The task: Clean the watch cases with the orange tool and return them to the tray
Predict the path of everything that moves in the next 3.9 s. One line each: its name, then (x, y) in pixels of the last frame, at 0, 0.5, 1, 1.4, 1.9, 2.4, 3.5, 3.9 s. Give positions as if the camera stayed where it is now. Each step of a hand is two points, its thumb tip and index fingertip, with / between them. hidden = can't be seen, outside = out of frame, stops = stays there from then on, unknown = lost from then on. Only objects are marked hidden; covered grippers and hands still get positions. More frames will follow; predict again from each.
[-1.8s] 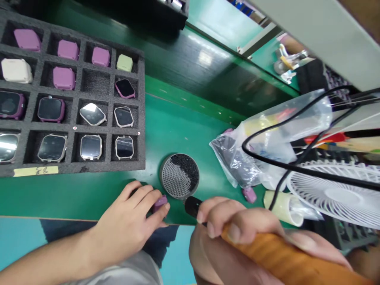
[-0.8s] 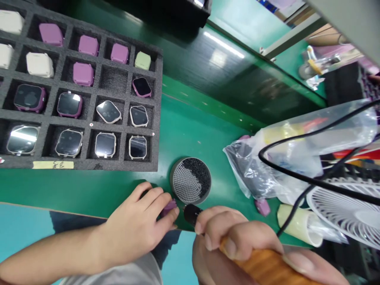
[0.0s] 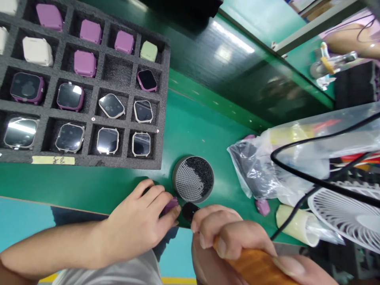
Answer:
orange electric screwdriver: (258, 268) outside (319, 277) outside (282, 277) (266, 277) outside outside
left hand: (175, 218)/(177, 209) (172, 230)/(179, 213) (164, 222)/(177, 211) (172, 219)/(180, 213) (172, 216)/(180, 212) (172, 215)/(178, 211) (172, 226)/(177, 210) (173, 222)/(177, 213)

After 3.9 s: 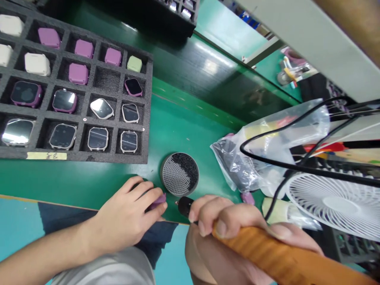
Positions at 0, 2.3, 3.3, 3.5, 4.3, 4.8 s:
orange electric screwdriver: (276, 255) (354, 273) (290, 234) (277, 249) (239, 234) (225, 233)
purple watch case: (158, 202) (111, 81) stops
purple watch case: (78, 73) (77, 65) (150, 194) (156, 199) stops
left hand: (161, 214)/(165, 205) (90, 52)/(72, 40) (148, 202)/(159, 193) (154, 210)/(166, 200) stops
right hand: outside/(275, 231) outside/(303, 221) (330, 283)/(263, 203) outside/(284, 227) (267, 259)/(241, 215) (250, 263)/(229, 218)

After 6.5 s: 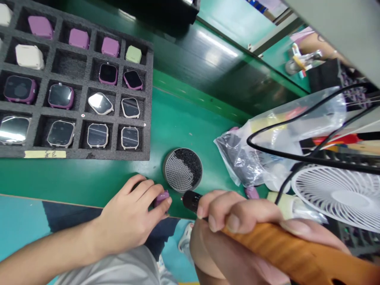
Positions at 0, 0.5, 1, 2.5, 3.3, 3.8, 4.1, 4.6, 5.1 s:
orange electric screwdriver: (285, 250) (258, 243) (259, 241) (270, 246) (277, 229) (256, 241) (243, 237) (227, 234) (282, 236)
left hand: (165, 213)/(169, 200) (165, 211)/(170, 200) (166, 212)/(170, 199) (166, 212)/(169, 200) (159, 208)/(167, 197) (162, 207)/(169, 201) (159, 205)/(170, 199) (162, 205)/(169, 199) (160, 209)/(168, 198)
right hand: outside/(293, 230) (282, 258)/(264, 230) (277, 270)/(268, 231) (314, 284)/(284, 230) outside/(260, 203) (302, 266)/(275, 231) (284, 254)/(257, 229) (253, 230)/(208, 230) outside/(279, 217)

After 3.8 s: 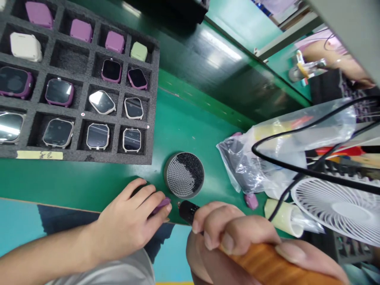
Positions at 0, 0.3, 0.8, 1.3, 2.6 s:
orange electric screwdriver: (267, 264) (254, 259) (235, 253) (299, 262) (264, 260)
right hand: outside/(291, 256) (299, 281)/(272, 253) (266, 252)/(214, 246) outside/(297, 241) (315, 282)/(268, 245)

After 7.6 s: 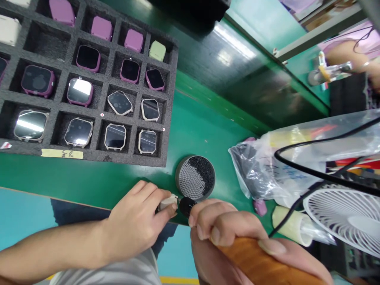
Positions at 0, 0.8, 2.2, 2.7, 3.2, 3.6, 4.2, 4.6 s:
orange electric screwdriver: (258, 263) (343, 268) hidden (268, 272) (342, 274) (328, 264) outside (295, 273)
left hand: (171, 211)/(173, 208) (170, 215)/(174, 200) (164, 214)/(177, 204) (164, 212)/(174, 204) (161, 212)/(176, 204) (165, 210)/(172, 202) (164, 211)/(175, 204) (165, 209)/(176, 204)
right hand: outside/(270, 251) outside/(324, 230) unknown

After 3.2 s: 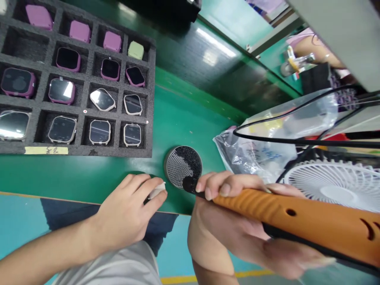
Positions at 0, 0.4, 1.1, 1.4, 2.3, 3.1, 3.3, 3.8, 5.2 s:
orange electric screwdriver: (288, 217) (278, 211) (281, 234) (256, 225) (247, 226) (300, 220) (293, 216) (285, 212) (244, 227)
left hand: (152, 201)/(166, 193) (156, 199)/(162, 191) (155, 200)/(165, 193) (155, 198)/(166, 192) (155, 199)/(166, 191) (147, 205)/(168, 191) (147, 206)/(169, 196) (163, 205)/(166, 193) (162, 204)/(165, 197)
right hand: (355, 262)/(273, 188) (336, 257)/(272, 188) (340, 281)/(299, 208) (298, 243)/(269, 208) (276, 246)/(255, 213) (375, 276)/(285, 193) (341, 252)/(273, 187) (335, 255)/(272, 185) (277, 256)/(258, 217)

